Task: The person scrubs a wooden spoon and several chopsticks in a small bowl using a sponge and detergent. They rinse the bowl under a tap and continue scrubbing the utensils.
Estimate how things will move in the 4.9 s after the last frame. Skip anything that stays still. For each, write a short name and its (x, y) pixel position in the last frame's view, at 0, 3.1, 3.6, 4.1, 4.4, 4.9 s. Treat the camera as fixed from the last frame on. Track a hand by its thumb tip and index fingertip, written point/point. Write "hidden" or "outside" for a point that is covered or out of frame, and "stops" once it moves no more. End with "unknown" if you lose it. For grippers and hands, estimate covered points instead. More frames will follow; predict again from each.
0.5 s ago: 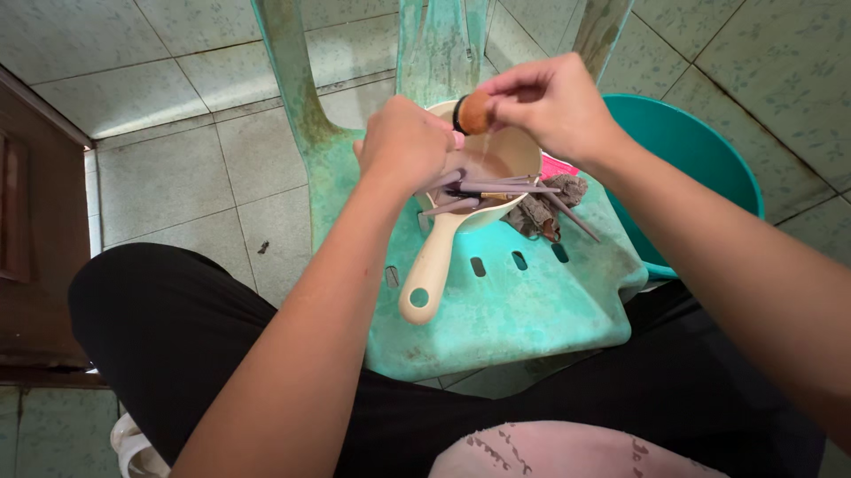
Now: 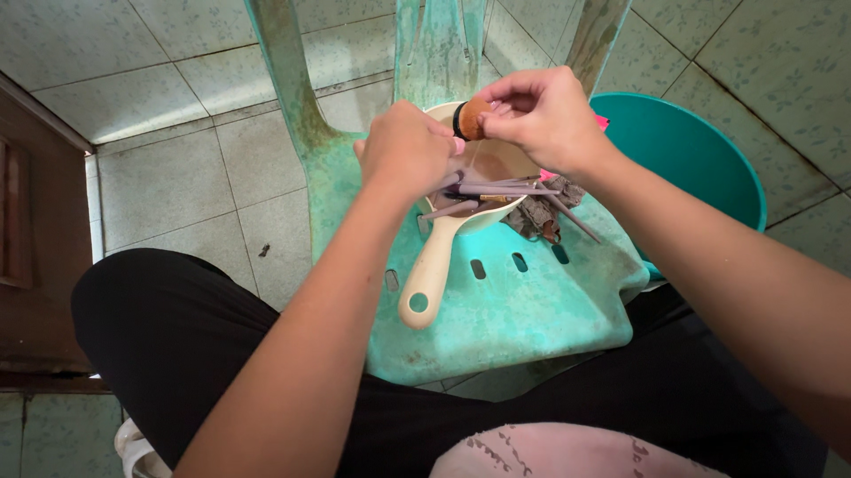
oval makeup brush with black handle and brown bristles: (463, 122) (464, 160) (462, 162) stops
pink detergent pouch: (572, 149) (528, 25) (528, 35) (565, 52) (577, 58) (576, 126)
left hand: (460, 148)/(451, 143) (453, 88)/(503, 121) (453, 90)/(505, 123) (456, 66)/(503, 119) (451, 67)/(502, 121) (469, 83)/(500, 127)
right hand: (485, 121)/(479, 105) outside outside outside outside (630, 108)/(633, 107)

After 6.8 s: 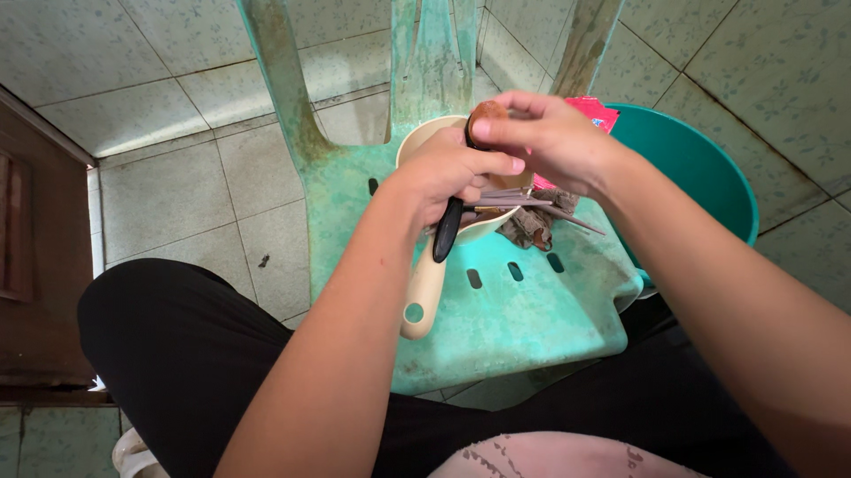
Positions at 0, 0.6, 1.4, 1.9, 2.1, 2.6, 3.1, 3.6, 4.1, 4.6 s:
left hand: (518, 167)/(504, 148) (513, 166)/(505, 152) (510, 166)/(510, 149) (511, 167)/(510, 151) (509, 168)/(503, 149) (513, 169)/(509, 154) (510, 165)/(501, 151) (487, 122)/(488, 122) (466, 79)/(492, 140) (476, 106)/(490, 131)
right hand: (482, 121)/(476, 119) (475, 99)/(475, 109) (476, 102)/(475, 109) (475, 101)/(470, 112) (470, 106)/(468, 117) (475, 100)/(472, 115) (473, 101)/(473, 126) (494, 83)/(465, 110) (497, 88)/(457, 93) (493, 98)/(471, 99)

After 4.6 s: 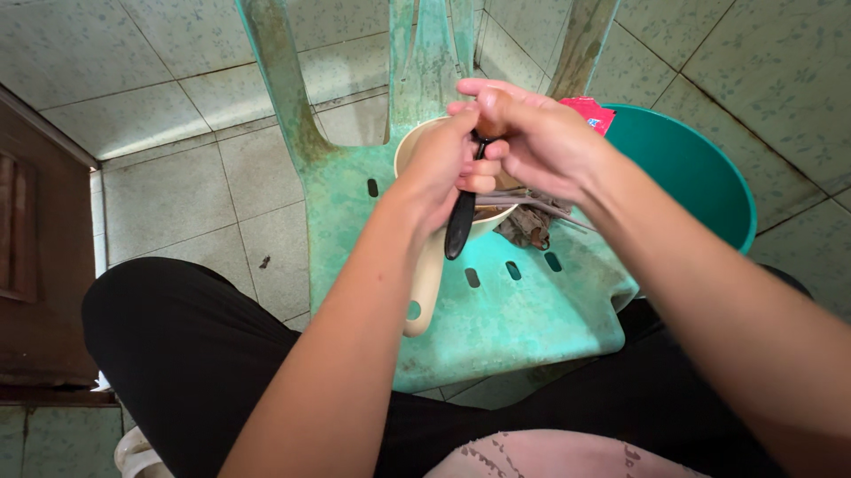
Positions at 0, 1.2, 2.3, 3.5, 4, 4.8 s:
oval makeup brush with black handle and brown bristles: (471, 178) (471, 185) (465, 185) (464, 199) (461, 175) (447, 178)
left hand: (476, 105)/(490, 129) (466, 76)/(511, 109) (465, 71)/(478, 140) (476, 80)/(481, 151) (449, 78)/(471, 139) (457, 91)/(452, 132)
right hand: (494, 97)/(471, 97) (492, 60)/(479, 105) (480, 74)/(475, 122) (493, 74)/(489, 120) (458, 108)/(459, 122) (480, 115)/(449, 82)

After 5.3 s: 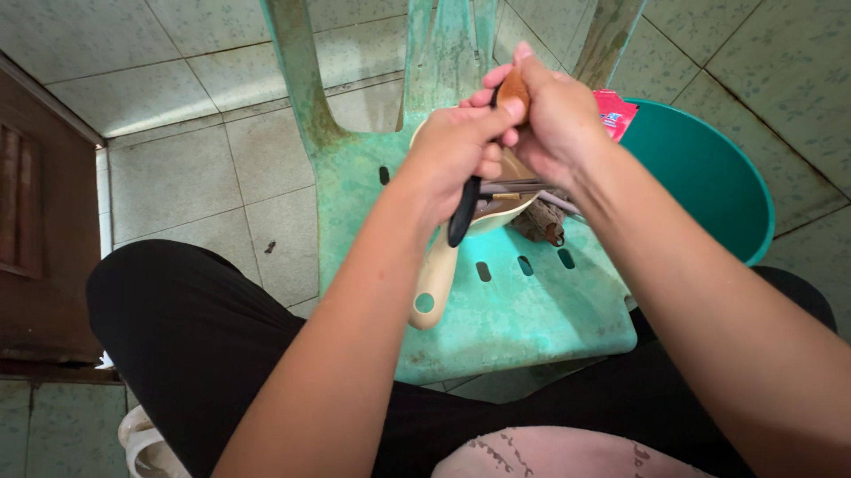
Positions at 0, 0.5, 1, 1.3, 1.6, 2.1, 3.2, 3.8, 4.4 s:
oval makeup brush with black handle and brown bristles: (479, 166) (498, 151) (495, 152) (492, 156) (464, 162) (464, 177) (489, 157) hidden hidden
left hand: (517, 104)/(510, 129) (527, 123)/(549, 116) (514, 125)/(533, 116) (516, 126)/(530, 129) (517, 83)/(520, 94) (509, 59)/(503, 108) (464, 159)/(457, 161) (464, 156)/(463, 156) (447, 126)/(446, 122)
right hand: (512, 48)/(489, 79) (528, 42)/(509, 77) (531, 42)/(515, 79) (522, 44)/(509, 86) (530, 44)/(473, 80) (479, 124)/(461, 86) (524, 150)/(509, 141) (478, 180)/(478, 174) (483, 191)/(474, 188)

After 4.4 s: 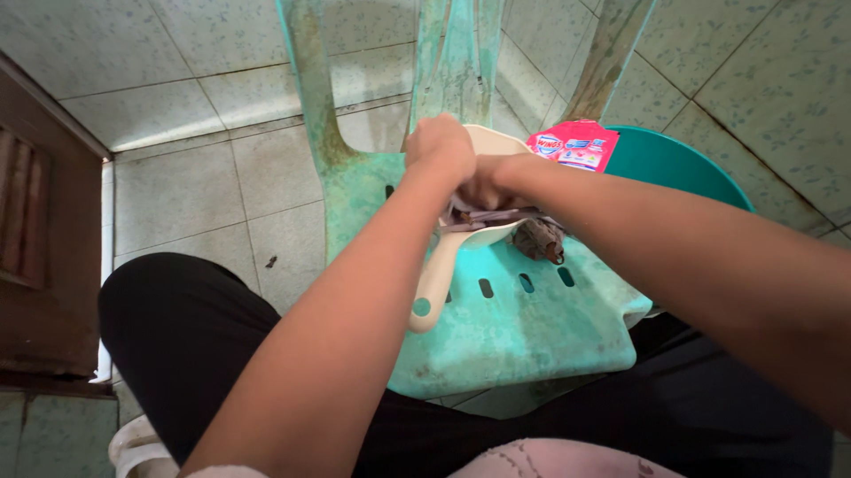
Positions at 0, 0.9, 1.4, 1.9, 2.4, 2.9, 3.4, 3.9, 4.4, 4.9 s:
oval makeup brush with black handle and brown bristles: hidden (547, 178) (594, 214) (569, 238) stops
slim mauve makeup brush: hidden hidden hidden (506, 197) (537, 171) (564, 217) (568, 193) (573, 161) (581, 117) (584, 246)
slim mauve makeup brush: hidden hidden hidden hidden hidden hidden hidden hidden (514, 190) (512, 137)
left hand: (452, 144)/(450, 140) (469, 175)/(466, 163) (461, 189)/(463, 177) (490, 146)/(470, 156) (474, 136)/(491, 138) (477, 180)/(483, 181) (459, 179)/(459, 172) (467, 199)/(469, 193) (464, 217)/(478, 203) (493, 176)/(494, 165)
right hand: (482, 208)/(473, 205) (489, 173)/(483, 167) (553, 186)/(536, 164) (594, 103)/(586, 106) (486, 152)/(485, 174) (484, 193)/(485, 183) (473, 191)/(471, 189) (474, 194)/(468, 188) (505, 119)/(500, 134) (555, 156)/(550, 159)

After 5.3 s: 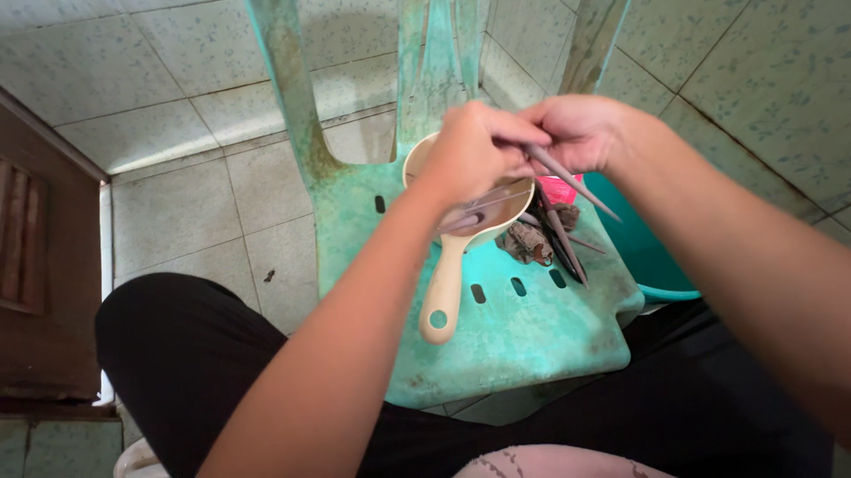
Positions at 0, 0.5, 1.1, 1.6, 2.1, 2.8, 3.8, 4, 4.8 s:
slim mauve makeup brush: (561, 173) hidden hidden hidden hidden hidden (585, 139) (601, 201) hidden
left hand: (520, 155)/(545, 133) (441, 137)/(455, 138) (443, 134)/(454, 141) (444, 138)/(450, 145) (444, 144)/(448, 146) (463, 209)/(462, 195) (480, 205)/(478, 213) (479, 175)/(470, 196) (454, 148)/(461, 151)
right hand: (500, 123)/(490, 144) (444, 201)/(444, 204) (463, 204)/(453, 202) (443, 198)/(440, 198) (449, 186)/(445, 181) (473, 201)/(457, 196) (523, 90)/(511, 100) (553, 126)/(544, 136) (461, 192)/(467, 199)

